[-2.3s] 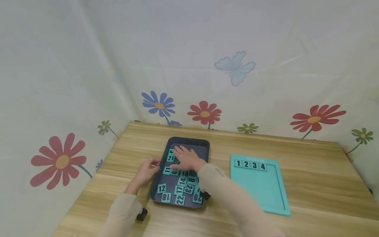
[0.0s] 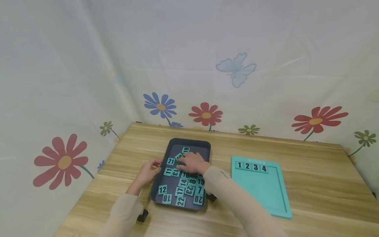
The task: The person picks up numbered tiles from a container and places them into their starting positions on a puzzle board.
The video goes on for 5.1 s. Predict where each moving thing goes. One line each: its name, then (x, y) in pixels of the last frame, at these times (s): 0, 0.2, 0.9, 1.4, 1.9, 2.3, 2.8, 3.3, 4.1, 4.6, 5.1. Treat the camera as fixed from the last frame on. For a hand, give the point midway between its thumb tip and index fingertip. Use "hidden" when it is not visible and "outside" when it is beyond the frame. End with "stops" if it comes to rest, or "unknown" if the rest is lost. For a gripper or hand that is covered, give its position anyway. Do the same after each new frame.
teal number 5 tile: (179, 157) (183, 157) (185, 158) (187, 159) (197, 161) (211, 159) (237, 162) (259, 164) (275, 169) stops
right hand: (174, 162) (178, 161) (182, 157) (184, 158) (194, 160) (208, 157) (232, 160) (254, 161) (268, 166) stops

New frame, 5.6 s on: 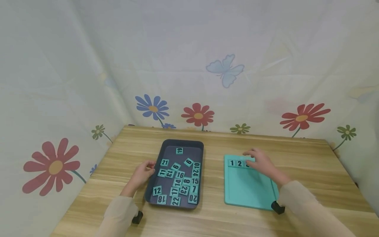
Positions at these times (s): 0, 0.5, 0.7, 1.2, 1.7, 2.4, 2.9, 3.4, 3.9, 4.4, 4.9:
teal number 6 tile: (176, 167) (176, 167) (176, 167) (176, 167) (176, 167) (176, 167) (176, 167) (176, 167) (176, 167) (177, 166) (183, 161)
right hand: (239, 157) (217, 157) (211, 158) (198, 163) (188, 172) (179, 178) (176, 175) (173, 167) (173, 166) (174, 164) (180, 160)

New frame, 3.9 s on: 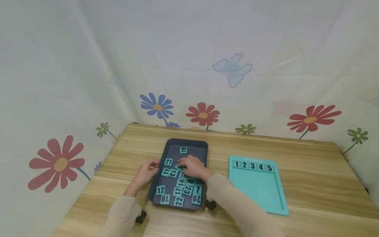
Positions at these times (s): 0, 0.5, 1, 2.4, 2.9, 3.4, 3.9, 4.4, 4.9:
teal number 6 tile: (179, 167) (181, 166) (187, 162) (237, 170) stops
right hand: (177, 166) (178, 163) (184, 160) (232, 170) (232, 170) (229, 168) (220, 164) (206, 172) (195, 184)

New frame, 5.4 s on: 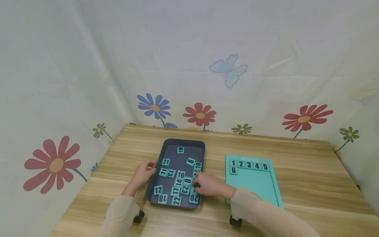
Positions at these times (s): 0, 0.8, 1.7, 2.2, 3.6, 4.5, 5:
teal number 7 tile: (195, 190) (191, 187) (198, 176) (215, 170) (243, 171) stops
right hand: (190, 186) (184, 186) (190, 174) (208, 169) (238, 170) (224, 166) (205, 166)

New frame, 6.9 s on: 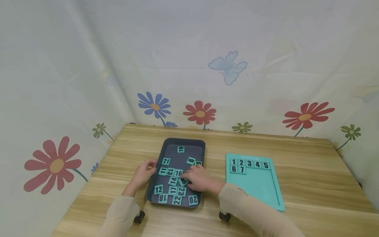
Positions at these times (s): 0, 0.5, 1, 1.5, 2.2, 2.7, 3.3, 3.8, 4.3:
teal number 8 tile: (184, 182) (184, 181) (188, 174) (210, 167) (244, 166) (252, 170) stops
right hand: (180, 180) (181, 178) (186, 173) (206, 166) (239, 166) (247, 169) (243, 168) (218, 161) (192, 159)

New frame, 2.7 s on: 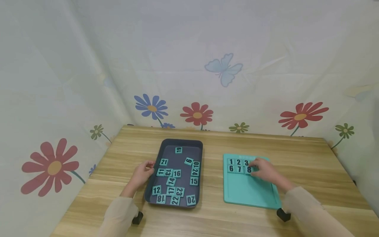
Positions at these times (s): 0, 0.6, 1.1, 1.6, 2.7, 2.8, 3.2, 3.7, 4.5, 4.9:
teal number 9 tile: (189, 161) (189, 161) (189, 161) (189, 161) (187, 160) (187, 160) (187, 161) (194, 158) (240, 163) (255, 168)
right hand: (244, 168) (240, 167) (215, 161) (189, 159) (183, 157) (183, 158) (185, 161) (193, 157) (236, 163) (250, 168)

